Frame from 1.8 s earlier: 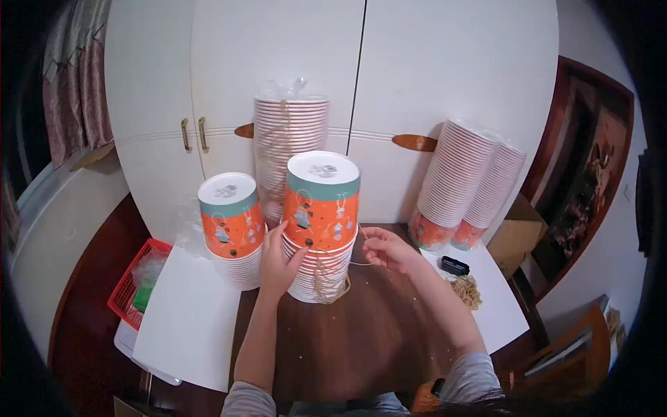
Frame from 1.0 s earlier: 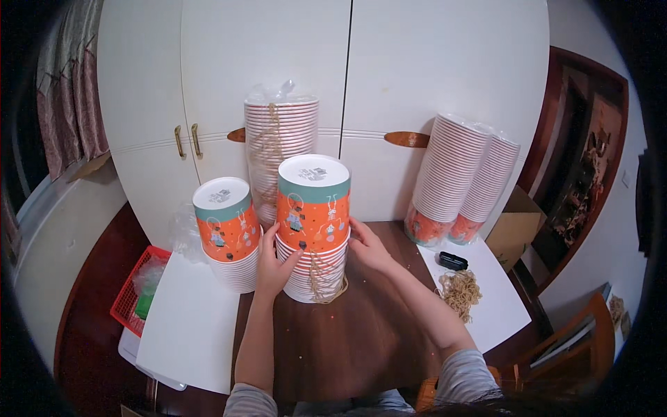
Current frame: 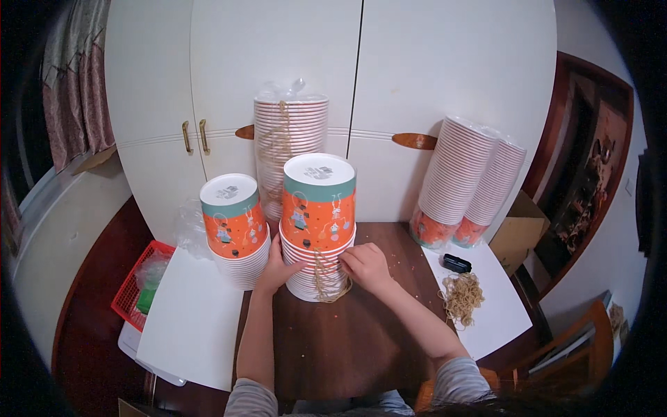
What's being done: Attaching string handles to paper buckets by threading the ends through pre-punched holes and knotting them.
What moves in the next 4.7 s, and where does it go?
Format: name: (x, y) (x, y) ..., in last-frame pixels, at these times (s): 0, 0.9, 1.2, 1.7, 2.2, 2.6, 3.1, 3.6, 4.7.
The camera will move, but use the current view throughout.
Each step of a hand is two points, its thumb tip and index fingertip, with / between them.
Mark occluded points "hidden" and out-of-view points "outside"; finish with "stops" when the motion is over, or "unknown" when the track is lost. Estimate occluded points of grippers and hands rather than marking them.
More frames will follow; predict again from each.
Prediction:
left hand: (305, 264)/(281, 233) (307, 264)/(281, 232) (305, 261)/(281, 231) (293, 253)/(288, 251) (290, 250)/(294, 254) (290, 250)/(294, 252) (290, 250)/(292, 255) (290, 250)/(293, 255) (306, 253)/(282, 228)
right hand: (344, 262)/(343, 255) (344, 262)/(344, 256) (345, 261)/(342, 253) (347, 261)/(345, 249) (347, 261)/(344, 250) (349, 259)/(346, 249) (348, 253)/(346, 244) (349, 255)/(347, 245) (357, 224)/(349, 216)

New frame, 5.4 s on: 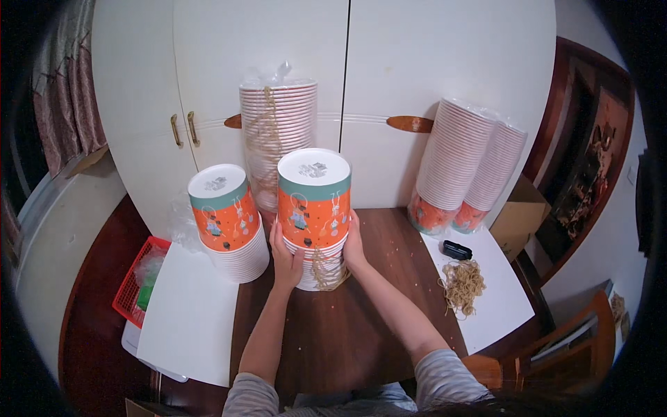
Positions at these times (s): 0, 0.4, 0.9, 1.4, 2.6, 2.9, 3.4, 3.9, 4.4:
orange and teal paper bucket: (223, 208) (223, 208) (223, 208) (223, 208) (223, 197) (199, 156) (328, 292) (398, 275) (393, 267)
left hand: (302, 246)/(276, 223) (300, 248)/(277, 223) (294, 253)/(278, 230) (293, 254)/(279, 230) (216, 198)/(203, 184) (177, 163)/(162, 153) (269, 290)/(281, 287) (354, 268)/(351, 262) (355, 288)/(354, 277)
right hand: (353, 218)/(345, 207) (353, 216)/(346, 207) (344, 242)/(345, 217) (342, 242)/(346, 219) (346, 305)/(351, 288) (347, 302)/(350, 288) (386, 281)/(369, 272) (424, 280)/(424, 263) (419, 283)/(440, 266)

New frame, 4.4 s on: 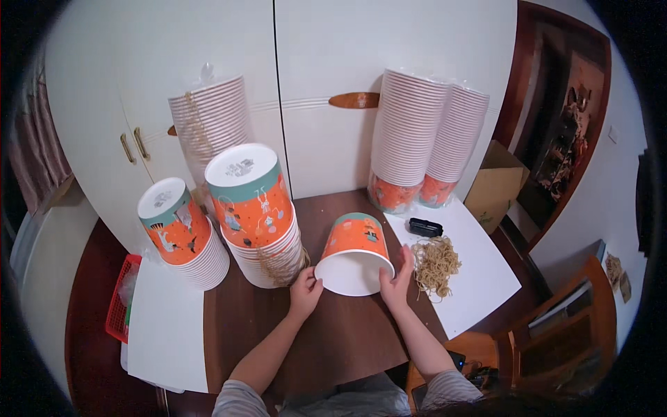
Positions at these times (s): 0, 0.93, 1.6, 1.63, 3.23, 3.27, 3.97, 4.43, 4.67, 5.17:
orange and teal paper bucket: (355, 253) (366, 260) (365, 260) (364, 259) (360, 256) (361, 256) (345, 257) (326, 254) stops
piece of tan twine: hidden hidden hidden hidden hidden hidden (422, 277) (395, 278) (408, 251) (475, 176)
left hand: (319, 280)/(317, 268) (329, 289)/(328, 276) (321, 284)/(325, 279) (321, 284)/(324, 280) (328, 288)/(321, 286) (330, 288)/(321, 287) (313, 280)/(302, 271) (369, 276)/(346, 259) (362, 277)/(353, 267) (360, 283)/(352, 270)
right hand: (384, 268)/(404, 247) (340, 300)/(332, 276) (341, 301)/(332, 280) (342, 301)/(331, 280) (344, 302)/(338, 283) (346, 303)/(340, 285) (421, 295)/(419, 290) (380, 258)/(381, 256) (401, 202)/(402, 203) (494, 84)/(493, 81)

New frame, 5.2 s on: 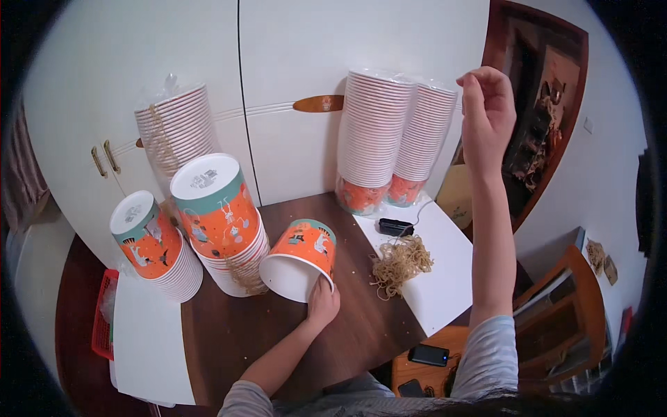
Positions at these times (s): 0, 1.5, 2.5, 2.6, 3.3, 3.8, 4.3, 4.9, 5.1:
orange and teal paper bucket: (300, 261) (301, 262) (303, 261) (302, 260) (298, 269) (281, 290) (277, 294) (283, 292) (282, 290)
piece of tan twine: (442, 177) (353, 292) (354, 292) (353, 292) (351, 295) (343, 296) (329, 279) (321, 281) (327, 287)
left hand: (335, 286)/(326, 274) (336, 293)/(325, 275) (330, 286)/(327, 273) (328, 284)/(327, 275) (313, 267)/(312, 263) (308, 275)/(309, 275) (305, 276)/(307, 277) (317, 283)/(316, 275) (315, 281)/(314, 276)
right hand: (460, 83)/(459, 79) (336, 266)/(338, 263) (338, 273)/(344, 270) (338, 273)/(343, 270) (327, 272)/(325, 253) (318, 274)/(317, 255) (315, 282)/(313, 263) (321, 276)/(320, 269) (326, 271)/(323, 269)

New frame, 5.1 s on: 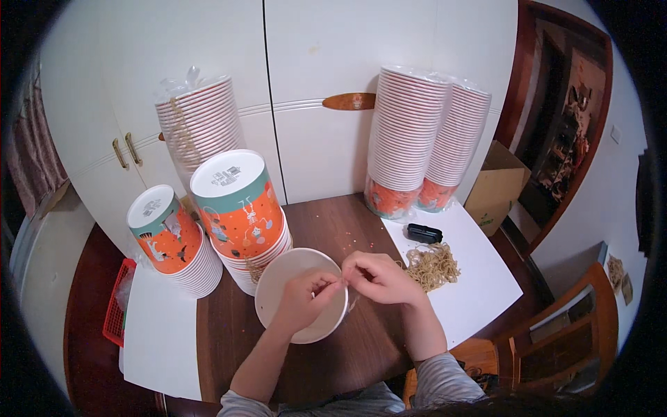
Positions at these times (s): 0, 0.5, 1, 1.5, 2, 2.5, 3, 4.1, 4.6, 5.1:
piece of tan twine: (349, 294) (335, 273) (335, 275) (337, 287) (337, 286) (341, 292) (340, 292) (346, 292) (343, 298) (344, 309)
left hand: (336, 286)/(336, 281) (332, 284)/(330, 282) (331, 284)/(330, 283) (327, 282)/(326, 280) (330, 285)/(323, 280) (329, 284)/(321, 277) (328, 283)/(319, 276) (336, 290)/(330, 283) (321, 285)/(317, 280) (332, 303)/(329, 301)
right hand: (349, 277)/(346, 276) (344, 280)/(337, 265) (343, 279)/(341, 276) (344, 298)/(346, 295) (338, 298)/(339, 293) (337, 286)/(345, 277) (338, 284)/(342, 276) (347, 281)/(353, 272) (333, 283)/(342, 274) (351, 296)/(350, 285)

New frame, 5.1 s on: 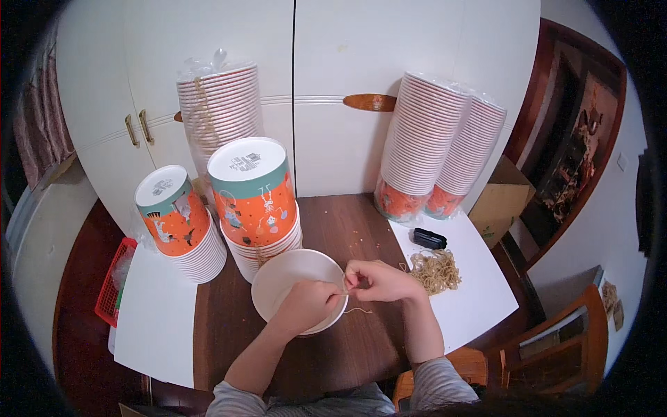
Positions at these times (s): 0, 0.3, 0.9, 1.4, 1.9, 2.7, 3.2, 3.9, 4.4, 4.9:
left hand: (338, 299)/(335, 296) (334, 291)/(333, 288) (340, 291)/(339, 287) (342, 290)/(340, 289) (339, 289)/(339, 286) (338, 288)/(336, 284) (336, 283)/(337, 272) (337, 284)/(333, 276) (339, 286)/(334, 273) (341, 287)/(338, 283)

